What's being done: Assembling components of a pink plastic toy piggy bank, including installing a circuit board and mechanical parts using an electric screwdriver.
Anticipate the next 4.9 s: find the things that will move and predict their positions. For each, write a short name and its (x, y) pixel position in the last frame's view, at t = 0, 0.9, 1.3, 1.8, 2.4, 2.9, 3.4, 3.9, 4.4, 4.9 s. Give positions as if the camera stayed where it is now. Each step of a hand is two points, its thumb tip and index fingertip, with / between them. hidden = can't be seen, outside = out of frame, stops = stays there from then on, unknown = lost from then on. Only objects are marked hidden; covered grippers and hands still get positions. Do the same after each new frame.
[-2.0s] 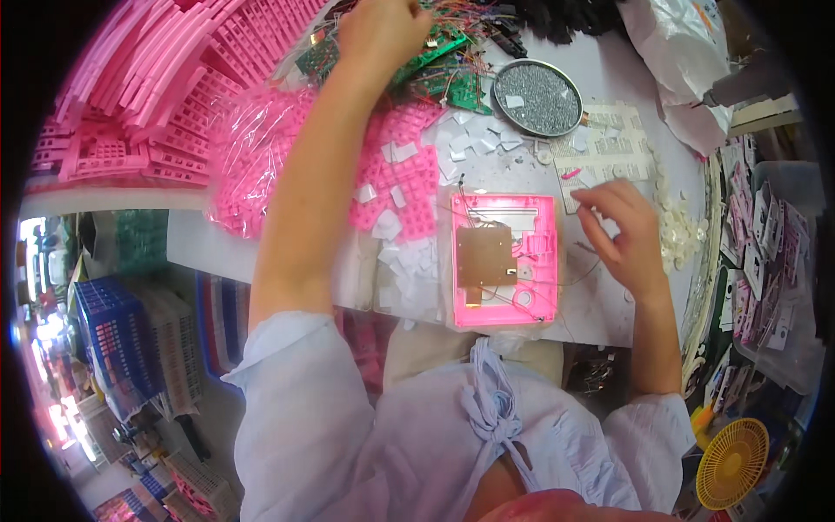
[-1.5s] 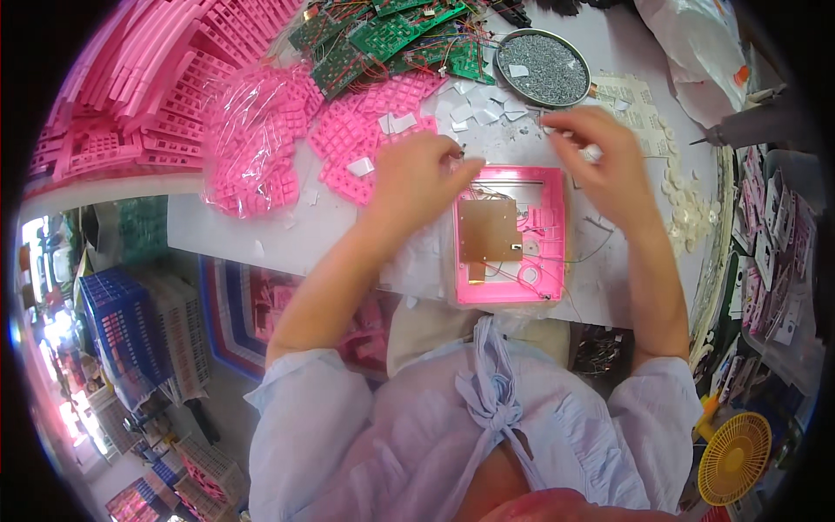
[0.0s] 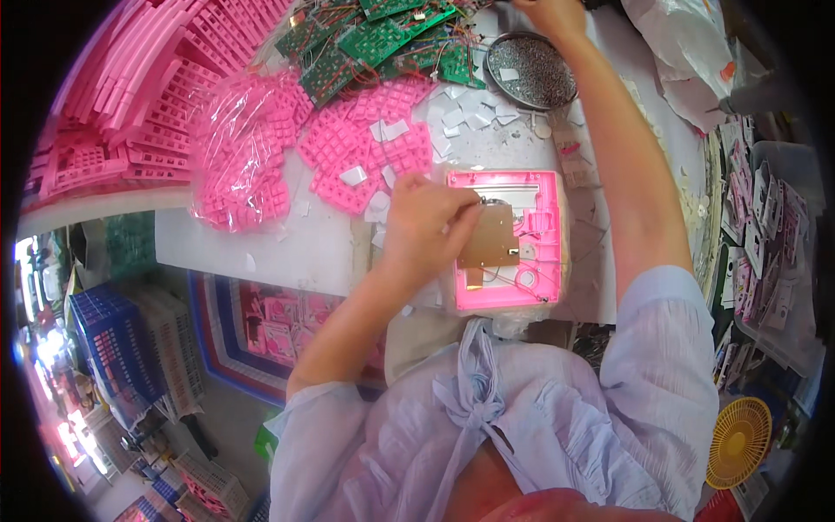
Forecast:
gray electric screwdriver: (763, 94) (763, 94) (763, 94) (763, 94) (763, 94) (739, 72) (717, 55) (694, 142) (658, 283) (641, 248)
left hand: (473, 210)/(474, 202) (474, 218)/(477, 210) (472, 242)/(491, 222) (478, 222)/(479, 214) (486, 221)/(479, 216) (493, 218)/(487, 206) (522, 78)/(514, 75) (545, 167)/(533, 158) (502, 261)/(503, 248) (482, 257)/(480, 228)
right hand: outside (520, 243)/(516, 211) (519, 243)/(506, 221) (520, 242)/(507, 214) (521, 243)/(508, 221) (521, 258)/(510, 224) (709, 36)/(710, 22) (695, 136)/(673, 78) (616, 328)/(630, 260) (574, 272)/(588, 211)

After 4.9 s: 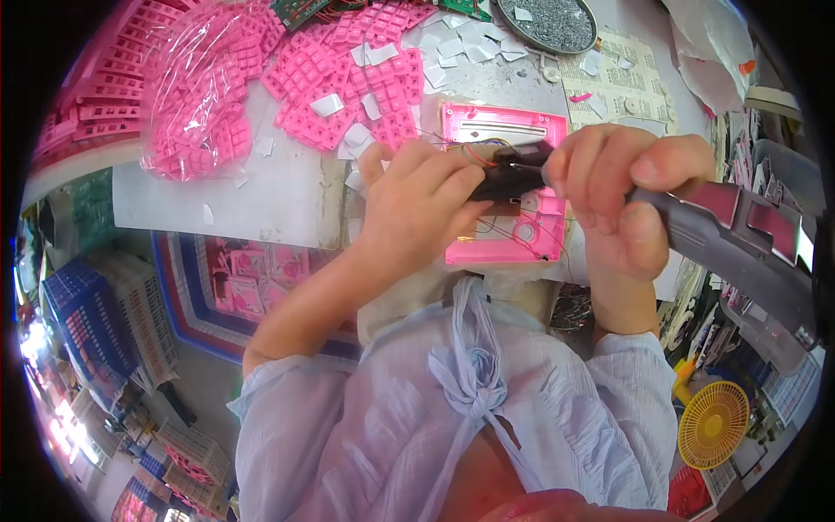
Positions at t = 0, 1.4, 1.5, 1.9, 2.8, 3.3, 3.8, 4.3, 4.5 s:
black plastic mechanism: (506, 177) (507, 175) (507, 175) (507, 172) (510, 172) (508, 122) (516, 125) stops
gray electric screwdriver: (698, 224) (652, 229) (650, 225) (668, 180) hidden hidden hidden (728, 87) (721, 51)
left hand: (477, 206)/(481, 171) (481, 205)/(486, 171) (481, 205)/(486, 172) (481, 204)/(486, 174) (473, 199)/(477, 158) (485, 193)/(481, 128) (507, 90)/(499, 66) (607, 37)/(596, 18) (586, 26)/(575, 1)
right hand: (626, 239)/(649, 167) (542, 225)/(568, 177) (540, 223)/(563, 174) (565, 212)/(576, 141) (549, 196)/(535, 151) (541, 112)/(560, 97) (553, 135)/(550, 100) unknown

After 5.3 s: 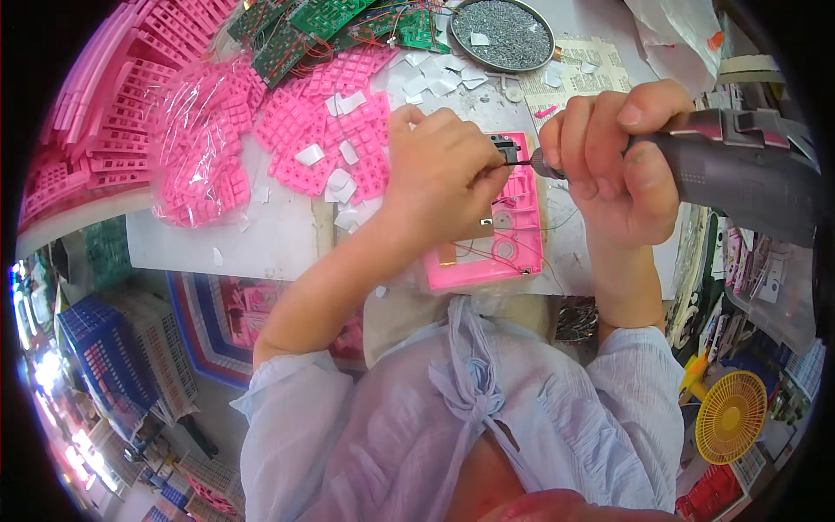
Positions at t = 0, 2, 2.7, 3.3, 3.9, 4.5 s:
gray electric screwdriver: (705, 163) (745, 68) (745, 68) (745, 68) (745, 68) hidden
round pink plastic wheel: hidden (557, 208) (499, 219) (507, 223) (287, 232) (278, 236)
round pink plastic wheel: hidden (576, 217) (544, 228) (572, 168) (501, 218) (531, 193)
blue crate with striped lining: (254, 320) (254, 320) (254, 320) (254, 320) (254, 320) (280, 317)
left hand: (503, 178)/(496, 169) (540, 199)/(550, 198) (461, 245)/(459, 235) (494, 228)/(498, 215) (279, 223)/(272, 215) (222, 366)/(229, 366)
right hand: (647, 162)/(628, 111) (549, 243)/(562, 174) (559, 217)/(561, 209) (588, 158)/(587, 151) (525, 203)/(527, 196) (537, 180)/(538, 172)

